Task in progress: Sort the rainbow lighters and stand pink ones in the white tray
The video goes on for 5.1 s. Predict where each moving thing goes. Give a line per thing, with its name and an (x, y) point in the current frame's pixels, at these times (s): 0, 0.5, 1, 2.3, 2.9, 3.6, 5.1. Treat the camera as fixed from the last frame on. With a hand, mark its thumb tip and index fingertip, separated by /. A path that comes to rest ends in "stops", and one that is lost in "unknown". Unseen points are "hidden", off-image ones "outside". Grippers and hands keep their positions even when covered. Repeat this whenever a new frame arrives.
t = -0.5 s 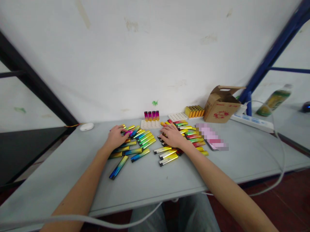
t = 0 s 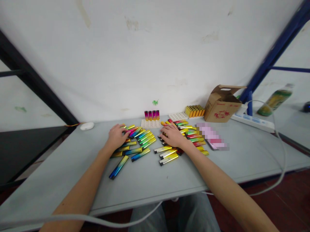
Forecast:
pink and gold gradient lighter: (129, 130) (135, 128) (149, 129) (140, 134) (139, 134) (143, 135) (135, 134)
left hand: (130, 131)/(129, 133) (136, 126)/(135, 127) (148, 131)/(148, 127) (145, 132)/(144, 135) (144, 135)/(144, 138) (139, 126)/(146, 135) (135, 125)/(135, 139)
right hand: (160, 135)/(160, 132) (159, 132)/(156, 125) (153, 135)/(149, 135) (160, 123)/(152, 125) (156, 128)/(152, 128) (173, 116)/(157, 123) (155, 139)/(155, 138)

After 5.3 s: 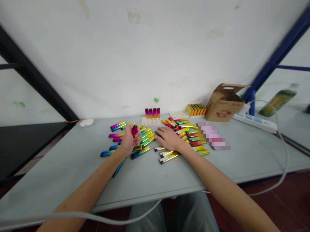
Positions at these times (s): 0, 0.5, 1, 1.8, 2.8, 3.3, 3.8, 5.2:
pink and gold gradient lighter: (135, 131) (135, 131) (135, 131) (138, 130) (139, 124) (137, 113) (141, 112) (144, 114)
left hand: (135, 122)/(135, 136) (136, 124)/(136, 135) (135, 122)/(136, 135) (138, 125)/(141, 128) (144, 126)/(143, 123) (139, 114)/(137, 110) (143, 113)/(139, 106) (143, 117)/(143, 109)

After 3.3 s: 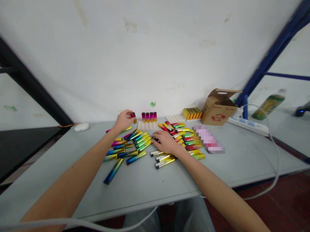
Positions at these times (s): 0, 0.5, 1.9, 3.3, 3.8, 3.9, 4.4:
pink and gold gradient lighter: (134, 117) (137, 116) (140, 118) stops
left hand: (136, 118)/(134, 114) (139, 117)/(136, 110) (139, 122)/(140, 114) (120, 134)/(115, 126) (113, 134)/(114, 131) (113, 134)/(113, 130) (112, 133)/(113, 128)

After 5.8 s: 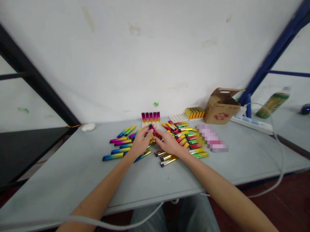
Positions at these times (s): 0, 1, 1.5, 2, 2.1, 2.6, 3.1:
pink and gold gradient lighter: (153, 130) (145, 132) (142, 132) (143, 135) (144, 135) (146, 136) (142, 136)
left hand: (154, 130)/(156, 129) (147, 128)/(149, 126) (140, 125)/(147, 130) (144, 126)/(146, 138) (146, 126)/(145, 139) (145, 126)/(148, 138) (141, 122)/(143, 140)
right hand: (154, 138)/(152, 136) (175, 118)/(158, 124) (175, 118)/(158, 124) (161, 126)/(156, 128) (159, 128)/(155, 129) (157, 132)/(153, 131) (156, 138)/(154, 138)

